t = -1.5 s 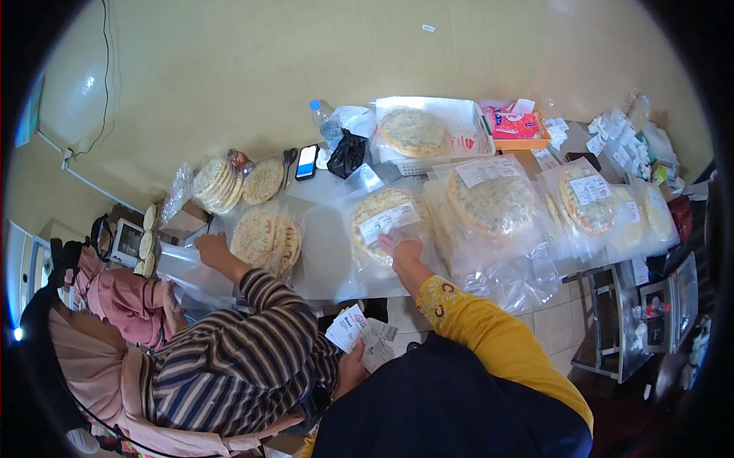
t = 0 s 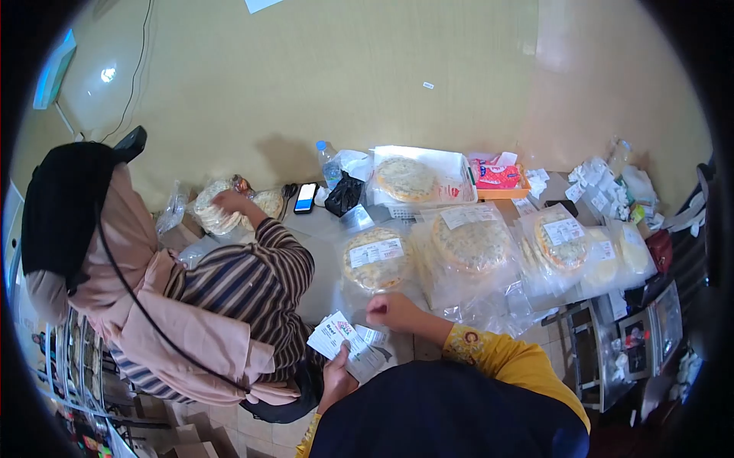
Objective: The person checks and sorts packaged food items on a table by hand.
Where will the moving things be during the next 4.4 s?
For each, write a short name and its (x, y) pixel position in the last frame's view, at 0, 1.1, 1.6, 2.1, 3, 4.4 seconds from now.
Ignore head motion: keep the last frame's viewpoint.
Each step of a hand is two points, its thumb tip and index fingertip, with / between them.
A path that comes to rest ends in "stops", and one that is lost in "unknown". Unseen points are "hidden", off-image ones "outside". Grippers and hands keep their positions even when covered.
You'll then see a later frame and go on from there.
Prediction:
stack of printed labels: (344, 345) hidden (346, 351) (343, 349) (361, 359) (371, 356)
pizza in clear plastic bag: (406, 179) (398, 180) (377, 256) (379, 250) stops
white label backing strip: (370, 335) hidden (368, 341) (369, 339) (390, 358) (398, 355)
right hand: (370, 317)/(370, 312) (394, 146)/(391, 146) (366, 258)/(364, 257) (371, 319)/(369, 312) (391, 354)/(386, 350) (401, 351)/(401, 349)

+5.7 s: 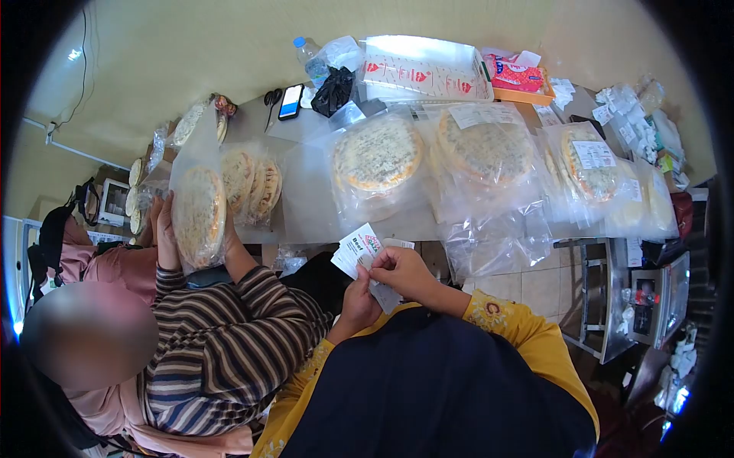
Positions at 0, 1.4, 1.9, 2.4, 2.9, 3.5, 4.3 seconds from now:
stack of printed labels: (365, 261) (347, 281) (338, 283) (337, 279) (347, 275) (346, 280) (365, 294)
white printed label: hidden (398, 228) (390, 167) (379, 147) hidden hidden hidden
white label backing strip: (397, 244) (374, 270) (365, 273) (370, 272) (374, 270) (378, 276) (394, 288)
left hand: (357, 265)/(385, 254) (346, 282)/(359, 271) (335, 284)/(348, 275) (336, 282)/(353, 275) (342, 279)/(359, 274) (343, 284)/(359, 274) (358, 290)/(379, 279)
right hand: (373, 273)/(378, 269) (405, 234)/(407, 234) (396, 174)/(398, 176) (380, 154)/(383, 158) (382, 186)/(379, 177) (392, 215)/(393, 221) (394, 289)/(390, 282)

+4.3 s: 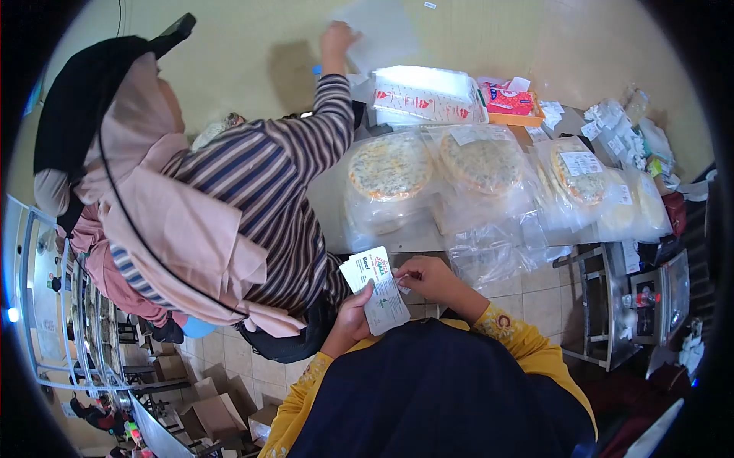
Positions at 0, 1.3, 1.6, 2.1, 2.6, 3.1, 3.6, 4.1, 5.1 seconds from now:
stack of printed labels: (376, 289) (354, 274) (351, 272) (349, 274) (357, 270) (353, 266) (353, 272) (344, 269) (480, 299)
white printed label: hidden hidden hidden (363, 268) (401, 240) (402, 183) (390, 160) stops
white label backing strip: (403, 283) (382, 260) (381, 258) (380, 258) (379, 258) (379, 258) (377, 262) (370, 258) (501, 305)
left hand: (370, 283)/(388, 276) (342, 278)/(371, 266) (346, 279)/(370, 269) (356, 275)/(366, 266) (357, 270)/(366, 263) (354, 270)/(366, 265) (352, 276)/(363, 271) (343, 270)/(358, 265) (483, 300)/(491, 296)
right hand: (403, 284)/(399, 277) (365, 288)/(365, 285) (359, 285)/(366, 282) (372, 272)/(375, 265) (413, 246)/(415, 246) (408, 192)/(408, 194) (392, 171)/(391, 171) (405, 273)/(398, 267) (517, 334)/(516, 336)

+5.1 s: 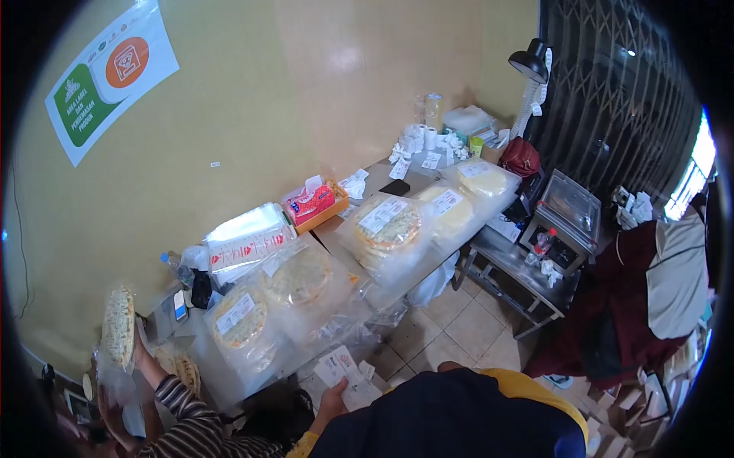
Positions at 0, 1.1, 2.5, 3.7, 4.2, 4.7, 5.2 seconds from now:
stack of printed labels: (345, 377) (516, 281) (422, 323) (412, 301) (428, 292) (417, 327) (330, 322)
white label backing strip: (367, 371) (534, 293) (451, 318) (435, 286) (449, 280) (438, 308) (404, 298)
left hand: (346, 377)/(355, 369) (518, 282)/(520, 278) (423, 321)/(436, 313) (400, 304)/(427, 297) (423, 303)/(443, 295) (402, 317)/(424, 311) (305, 313)/(337, 305)
right hand: (436, 371)/(438, 372) (536, 329)/(535, 330) (456, 320)/(455, 314) (425, 309)/(425, 307) (438, 307)/(440, 305) (445, 309)/(445, 292) (451, 313)/(447, 311)

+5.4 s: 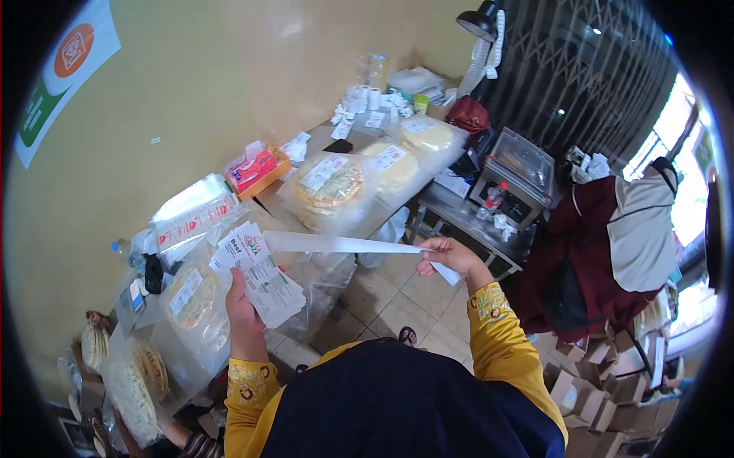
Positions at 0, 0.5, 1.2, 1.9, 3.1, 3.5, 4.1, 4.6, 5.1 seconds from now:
stack of printed labels: (259, 274) (350, 278) (461, 214) (420, 194) (349, 166) (349, 179) (348, 256) (342, 420) (289, 433)
white label backing strip: (350, 244) (434, 241) (485, 223) (465, 216) hidden hidden hidden hidden hidden
left hand: (234, 268)/(263, 255) (330, 261)/(361, 259) (453, 198)/(467, 207) (408, 181)/(426, 183) (334, 165)/(340, 162) (345, 175)/(336, 175) (352, 246)/(338, 248) (343, 413)/(324, 410) (293, 426)/(280, 424)
right hand: (425, 254)/(418, 252) (494, 223)/(491, 233) (485, 207)/(474, 209) (460, 206)/(461, 204) (413, 77)/(411, 76) (378, 88)/(375, 83) (365, 87)/(362, 82) (324, 104)/(320, 103) (239, 214)/(233, 211)

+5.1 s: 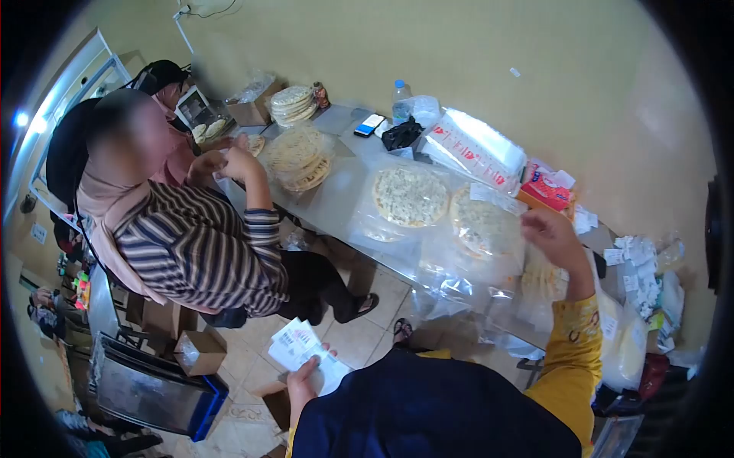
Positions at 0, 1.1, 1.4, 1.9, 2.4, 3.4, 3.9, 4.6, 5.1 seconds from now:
stack of printed labels: (307, 356) (353, 264) (347, 248) (350, 222) (351, 210) (347, 234) (347, 254) (349, 287) (393, 313)
white printed label: hidden (370, 264) (396, 269) (400, 233) (413, 181) (418, 177) stops
left hand: (317, 361)/(314, 342) (359, 273)/(367, 268) (353, 246)/(366, 242) (351, 213)/(367, 209) (350, 202)/(367, 197) (348, 226)/(364, 224) (344, 261)/(361, 255) (333, 300)/(355, 293) (394, 309)/(409, 317)
right hand: (524, 234)/(523, 223) (381, 271)/(385, 267) (404, 275)/(405, 277) (407, 243)/(407, 244) (411, 191)/(415, 193) (393, 232)/(393, 226) (354, 250)/(359, 241) (355, 286)/(369, 270) (391, 330)/(419, 313)

